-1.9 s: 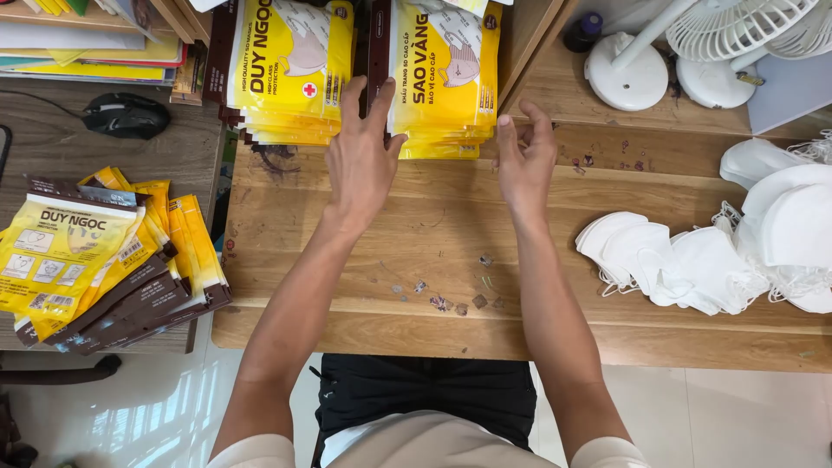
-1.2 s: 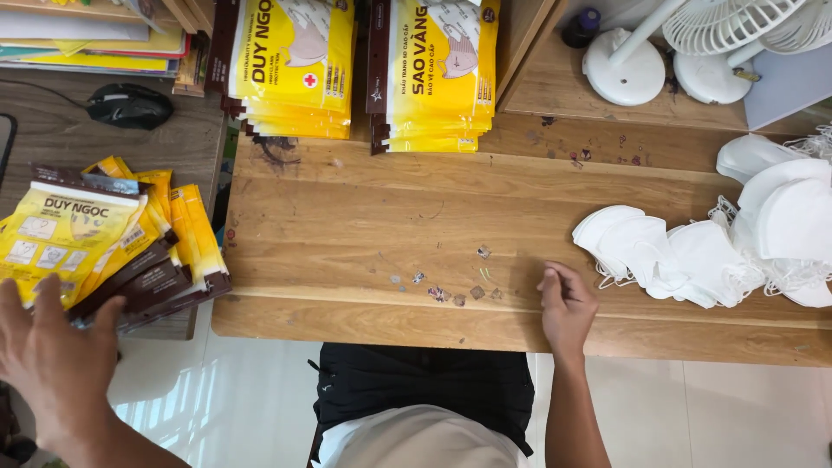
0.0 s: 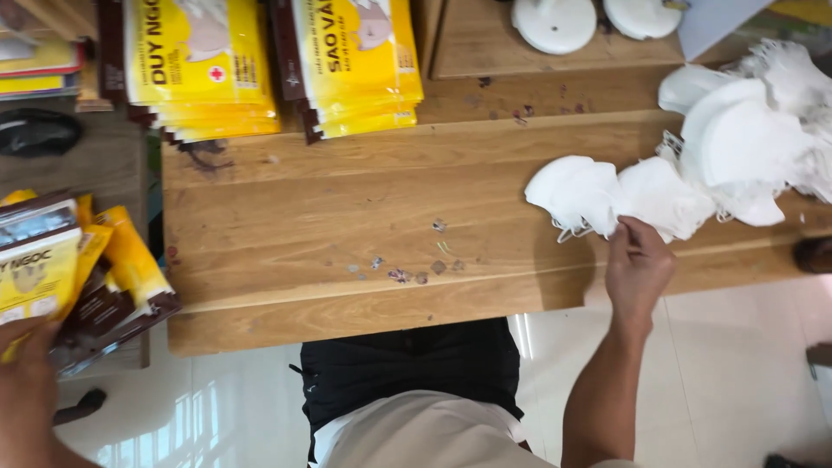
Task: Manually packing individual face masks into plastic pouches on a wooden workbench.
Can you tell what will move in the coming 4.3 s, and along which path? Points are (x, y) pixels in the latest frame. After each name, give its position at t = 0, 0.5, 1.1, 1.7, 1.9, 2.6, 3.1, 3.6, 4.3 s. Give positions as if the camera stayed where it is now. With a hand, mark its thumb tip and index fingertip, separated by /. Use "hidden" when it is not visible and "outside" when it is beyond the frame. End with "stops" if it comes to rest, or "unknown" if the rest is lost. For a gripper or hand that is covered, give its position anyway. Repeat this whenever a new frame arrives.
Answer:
white face mask (base of stack): (594, 191) (590, 185) (470, 245) (434, 228) (429, 239) (401, 224) stops
white face mask: hidden hidden (565, 184) (565, 184) (565, 184) (565, 184) (565, 184) (567, 179) (596, 184)
right hand: (619, 229)/(616, 220) (612, 220)/(603, 199) (503, 231)/(499, 228) (480, 221)/(482, 235) (466, 223)/(469, 231) (570, 209)/(585, 183) (565, 206)/(582, 189) (569, 201)/(604, 167) (618, 188)/(620, 183)

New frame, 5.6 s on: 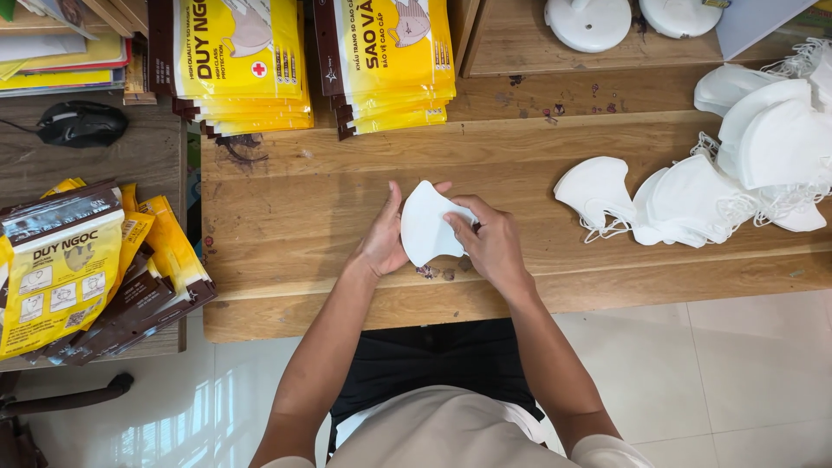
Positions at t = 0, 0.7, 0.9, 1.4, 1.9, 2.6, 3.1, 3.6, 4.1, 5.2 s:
left hand: (389, 178)/(454, 183) (432, 235)/(447, 194) (421, 233)/(440, 194) (416, 212)/(438, 191) (405, 203)/(438, 178) (416, 213)/(429, 184) (417, 207)/(436, 182) (419, 210)/(437, 185) (423, 215)/(440, 189) (412, 193)/(444, 189)
right hand: (451, 217)/(449, 207) (454, 219)/(464, 196) (474, 210)/(478, 194) (471, 208)/(478, 175) (486, 203)/(479, 192) (555, 186)/(551, 175) (606, 195)/(628, 189) stops

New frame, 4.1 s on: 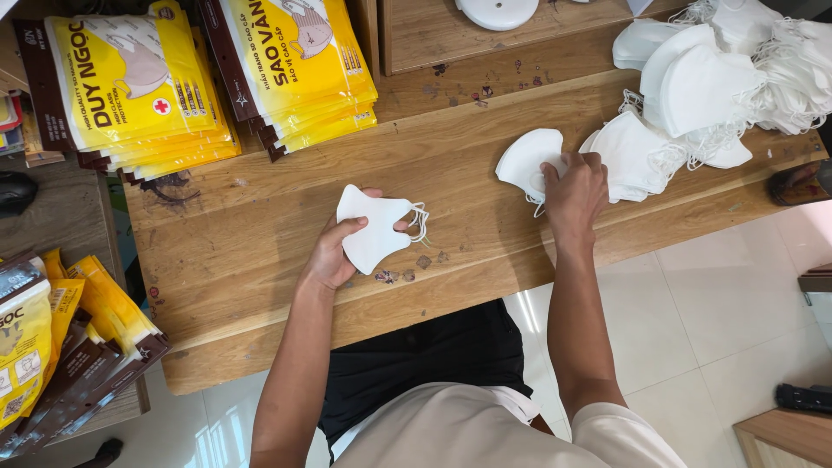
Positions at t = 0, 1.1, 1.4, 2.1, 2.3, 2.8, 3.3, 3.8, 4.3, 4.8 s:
white face mask (base of stack): (373, 226) (375, 229) (372, 226) (375, 231) (380, 231) (374, 226) (372, 230) (390, 219) (392, 226) (408, 226)
white face mask: (530, 159) (533, 159) (517, 176) (372, 234) (374, 234) hidden hidden hidden hidden hidden
left hand: (369, 223)/(383, 193) (353, 204)/(387, 193) (327, 191)/(387, 188) (335, 195)/(390, 190) (379, 213)/(388, 197) (361, 215)/(380, 192) (354, 211)/(378, 187) (400, 247)/(395, 194) (402, 243)/(399, 191) (415, 245)/(418, 188)
right hand: (548, 168)/(564, 158) (550, 163)/(564, 159) (548, 153)/(556, 156) (391, 216)/(388, 212) (393, 218)/(390, 207) (430, 213)/(426, 201) (396, 223)/(395, 186) (411, 195)/(403, 183) (410, 222)/(408, 210) (404, 237)/(415, 208)

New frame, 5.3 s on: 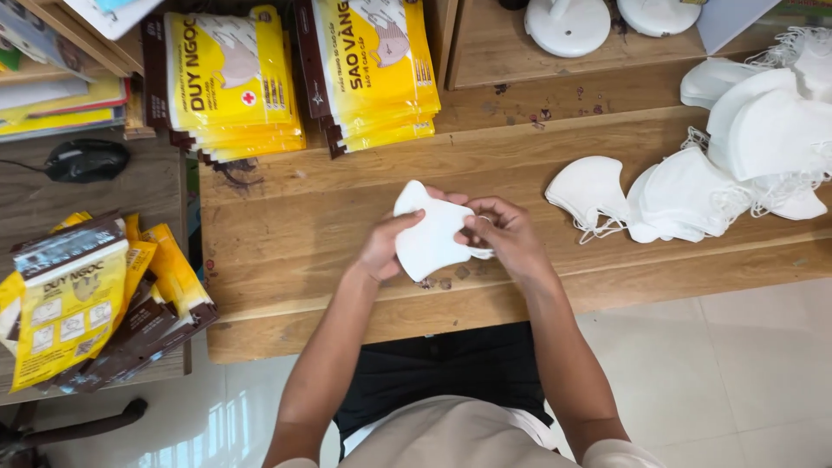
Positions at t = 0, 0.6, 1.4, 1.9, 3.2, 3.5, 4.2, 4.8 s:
white face mask (base of stack): (429, 231) (411, 215) (408, 214) (412, 215) (415, 226) (416, 227) (413, 222) (421, 204)
white face mask: (586, 189) (586, 189) (602, 181) (506, 197) (417, 226) (415, 228) hidden hidden
left hand: (428, 211)/(448, 194) (402, 190)/(418, 177) (380, 175)/(418, 175) (374, 179)/(424, 174) (381, 185)/(440, 189) (400, 196)/(438, 192) (406, 226)/(420, 193) (413, 215)/(420, 190)
right hand: (467, 216)/(467, 201) (602, 184)/(622, 172) (629, 185)/(641, 186) (547, 195)/(545, 196) (437, 218)/(433, 212) (435, 219)/(432, 211) (467, 206)/(466, 195) (300, 231)/(273, 178)

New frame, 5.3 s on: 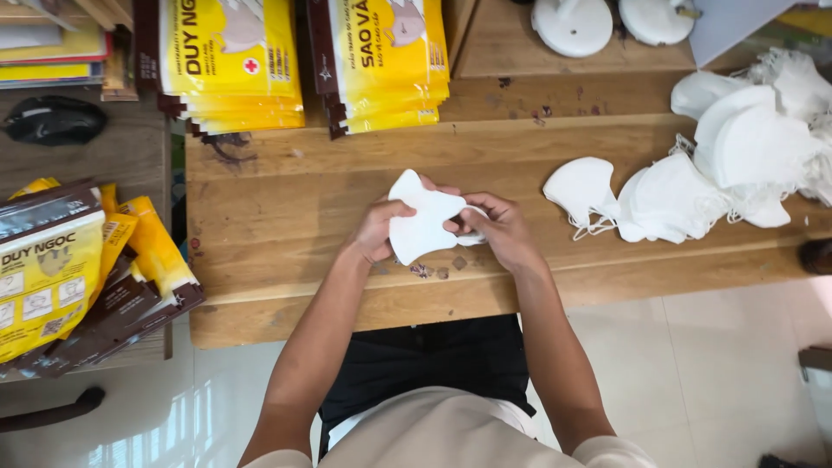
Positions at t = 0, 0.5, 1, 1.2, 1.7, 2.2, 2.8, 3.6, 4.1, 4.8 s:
white face mask (base of stack): (422, 218) (417, 209) (417, 209) (418, 209) (416, 208) (405, 203) (413, 209) (412, 214) (417, 219) (419, 221)
white face mask: (581, 189) (581, 189) (581, 189) (581, 189) (581, 189) (581, 189) (580, 186) (465, 223) (421, 218) (419, 221)
left hand: (432, 205)/(440, 178) (416, 221)/(427, 176) (434, 225)/(436, 179) (435, 224)/(436, 178) (444, 223)/(437, 180) (402, 198)/(411, 165) (408, 199)/(425, 172) (404, 178)/(436, 173) (376, 179)/(443, 181) (427, 209)/(438, 183)
right hand: (461, 209)/(457, 196) (475, 205)/(480, 180) (419, 222)/(421, 206) (424, 221)/(422, 206) (416, 224)/(418, 209) (584, 183)/(611, 173) (609, 194)/(618, 190) (494, 209)/(495, 197) (444, 199)/(445, 201) (441, 201)/(448, 201)

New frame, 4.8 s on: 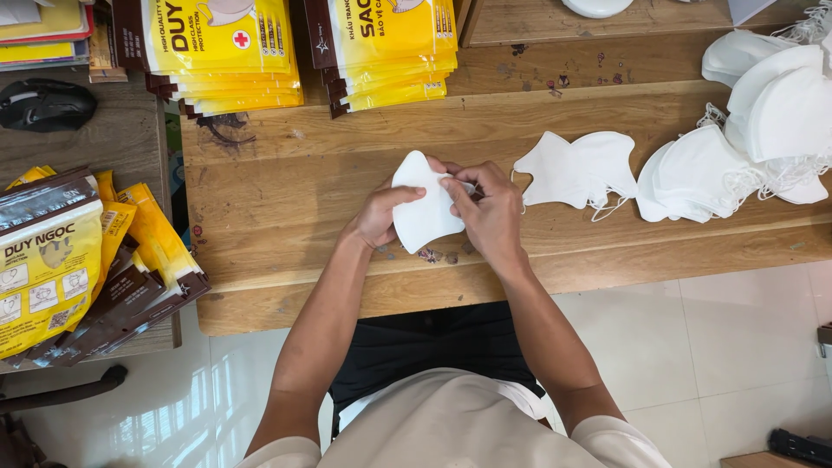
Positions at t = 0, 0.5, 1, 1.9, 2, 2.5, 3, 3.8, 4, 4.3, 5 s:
white face mask (base of stack): (425, 202) (421, 199) (409, 194) (416, 191) stops
white face mask: (554, 170) (554, 170) (554, 170) (554, 170) (554, 170) (554, 170) (554, 170) (571, 155) (572, 169) (572, 189) (560, 168)
left hand: (433, 189)/(445, 160) (423, 186)/(446, 161) (402, 184)/(427, 161) (407, 182)/(435, 155) (408, 183)/(437, 157) (412, 194)/(434, 158) (411, 189)/(431, 154) (417, 184)/(439, 154) (414, 178)/(436, 154) (405, 161)/(434, 157) (396, 154)/(435, 155)
right hand: (449, 180)/(456, 179) (453, 186)/(454, 183) (460, 190)/(462, 195) (484, 181)/(475, 171) (483, 178)/(477, 167) (485, 174)/(482, 165) (495, 178)/(491, 170) (587, 167)/(601, 165) (598, 162)/(609, 156) (599, 169)/(609, 152) (587, 183)/(607, 151)

